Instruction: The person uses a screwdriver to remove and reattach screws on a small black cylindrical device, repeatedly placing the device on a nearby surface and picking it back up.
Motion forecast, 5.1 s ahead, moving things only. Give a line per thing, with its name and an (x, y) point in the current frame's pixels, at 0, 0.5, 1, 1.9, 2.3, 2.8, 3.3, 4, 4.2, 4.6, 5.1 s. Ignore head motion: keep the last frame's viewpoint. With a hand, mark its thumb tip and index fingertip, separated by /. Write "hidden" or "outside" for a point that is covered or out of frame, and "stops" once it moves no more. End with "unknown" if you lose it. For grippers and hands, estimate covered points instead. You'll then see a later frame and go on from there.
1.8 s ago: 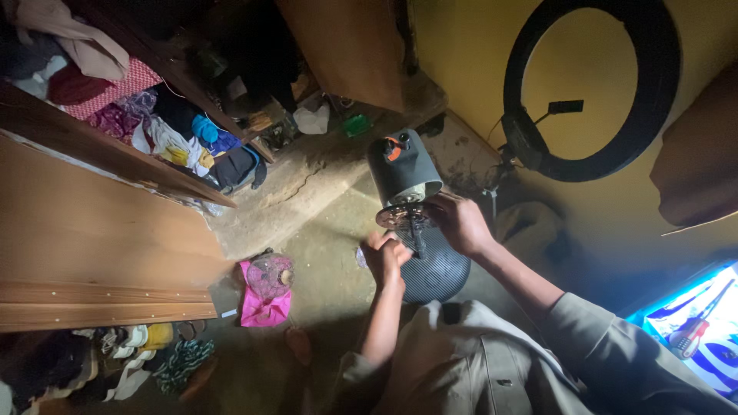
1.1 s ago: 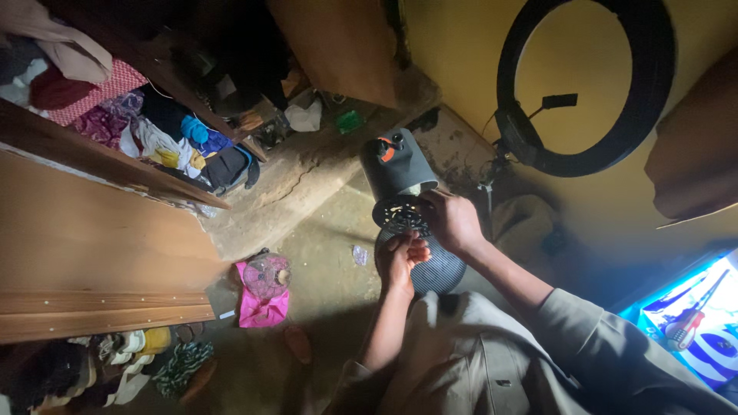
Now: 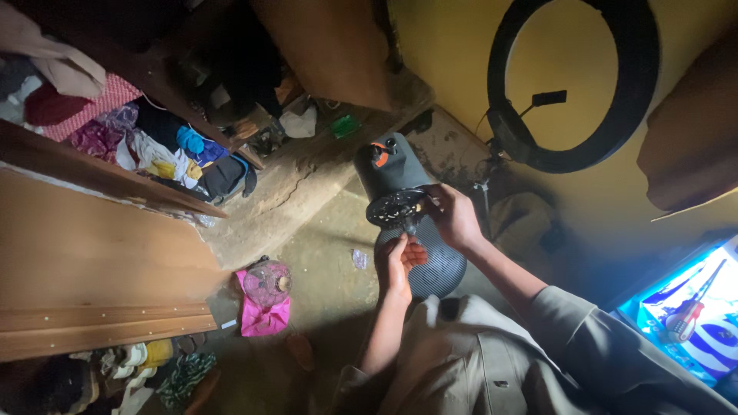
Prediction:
red-handled screwdriver: (694, 307) (694, 307) (694, 307) (694, 307) (694, 307) (694, 307) (694, 307) (682, 322) (594, 308) (489, 324) (478, 305)
round black perforated motor cover: (397, 207) (399, 225) stops
left hand: (403, 235)/(414, 241) (472, 262)/(479, 265) (598, 282)/(598, 285) (568, 266)/(568, 272) (612, 257)/(614, 259) (613, 254)/(614, 262) (526, 273)/(529, 280) (481, 298)/(484, 305) (477, 289)/(480, 297) (441, 265)/(447, 268) (422, 252)/(431, 256)
right hand: (423, 203)/(426, 192) (522, 269)/(518, 262) (649, 311)/(647, 307) outside (689, 247)/(687, 249) (638, 275)/(652, 265) (689, 320)/(714, 332) (656, 333)/(652, 321) (581, 345)/(582, 323) (497, 352)/(504, 353) (484, 334)/(484, 329)

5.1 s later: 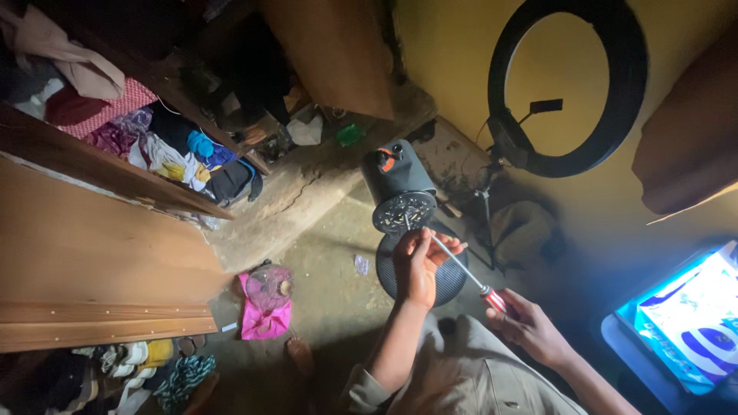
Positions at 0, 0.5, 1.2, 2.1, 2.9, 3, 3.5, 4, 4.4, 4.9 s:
red-handled screwdriver: (482, 287) (474, 293) (477, 284) (478, 273) (463, 269) (461, 268) (454, 267) (450, 262) (447, 258) (445, 256)
left hand: (426, 232)/(435, 236) (425, 228)/(429, 233) (429, 227)/(438, 227) (381, 217)/(369, 206) (389, 212)/(384, 209) (389, 210)/(384, 207) stops
right hand: (488, 314)/(487, 311) (484, 315)/(474, 316) (483, 307)/(469, 304) (483, 296)/(470, 288) (469, 291)/(459, 284) (467, 290)/(457, 281) (461, 286)/(451, 282) (456, 281)/(448, 281) stops

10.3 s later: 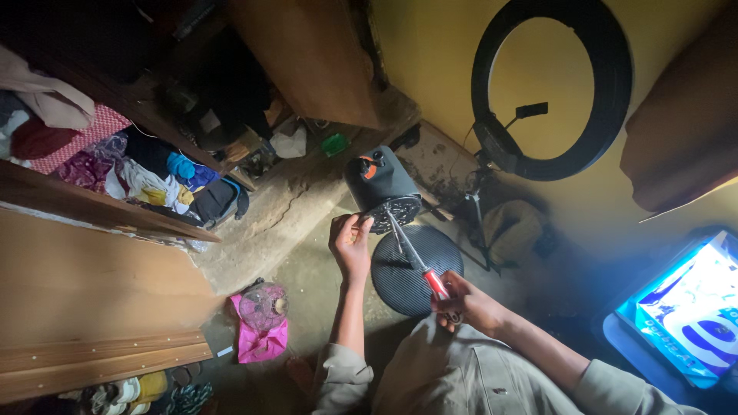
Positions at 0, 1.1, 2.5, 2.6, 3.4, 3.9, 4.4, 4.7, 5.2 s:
left hand: (370, 219)/(363, 215) (367, 217)/(361, 213) (369, 212)/(362, 208) (370, 212)/(362, 208) (382, 207)/(384, 215) stops
right hand: (435, 306)/(434, 290) (434, 289)/(431, 290) (436, 285)/(426, 277) (434, 289)/(423, 281) (426, 296)/(427, 278) (425, 297)/(429, 275) (429, 298)/(431, 272) (434, 296)/(434, 271) (440, 293)/(439, 271)

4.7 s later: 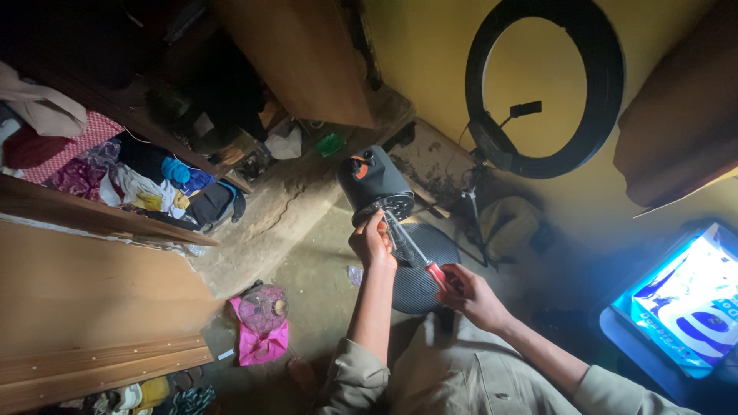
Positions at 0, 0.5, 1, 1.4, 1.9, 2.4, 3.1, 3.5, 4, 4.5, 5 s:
red-handled screwdriver: (428, 263) (433, 260) (436, 261) (450, 229) (399, 192) (404, 194) (429, 226) (432, 227) (435, 224) (444, 218) (448, 226)
round black perforated motor cover: (384, 210) (384, 211) (384, 213) (385, 212) (383, 215) (382, 218) (399, 245) (401, 242) (404, 239) stops
left hand: (380, 209)/(380, 222) (381, 212)/(381, 219) (380, 213)/(382, 216) (379, 214)/(384, 214) (381, 213)/(384, 220) (387, 228)/(389, 235) (405, 283)/(408, 278) (410, 279)/(416, 283) (389, 257)/(377, 239) (372, 246)/(380, 243) (370, 244)/(377, 240)
right hand: (436, 297)/(435, 271) (442, 294)/(440, 271) (450, 294)/(443, 274) (450, 252)/(451, 246) (402, 208)/(407, 199) (404, 212)/(406, 197) (432, 246)/(427, 237) (433, 245)/(430, 239) (437, 245)/(430, 237) (436, 245)/(440, 241) (449, 252)/(440, 241)

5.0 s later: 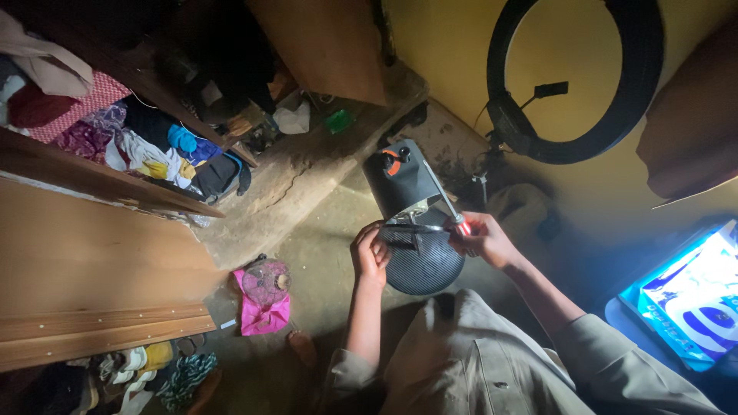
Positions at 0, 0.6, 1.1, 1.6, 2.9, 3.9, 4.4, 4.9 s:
red-handled screwdriver: (455, 214) (453, 220) (446, 206) (449, 208) (458, 208) (446, 268) (438, 269) (435, 265)
left hand: (374, 228)/(381, 224) (377, 226)/(383, 234) (390, 223)/(397, 224) (394, 225)/(393, 233) (386, 223)/(386, 234) (408, 243)/(401, 230) (396, 238)/(396, 226) (393, 231)/(395, 226)
right hand: (455, 241)/(446, 230) (453, 245)/(443, 233) (441, 231)/(439, 223) (448, 233)/(444, 223) (453, 231)/(452, 226) (450, 287)/(455, 287) (436, 281)/(437, 284) (434, 281)/(436, 283)

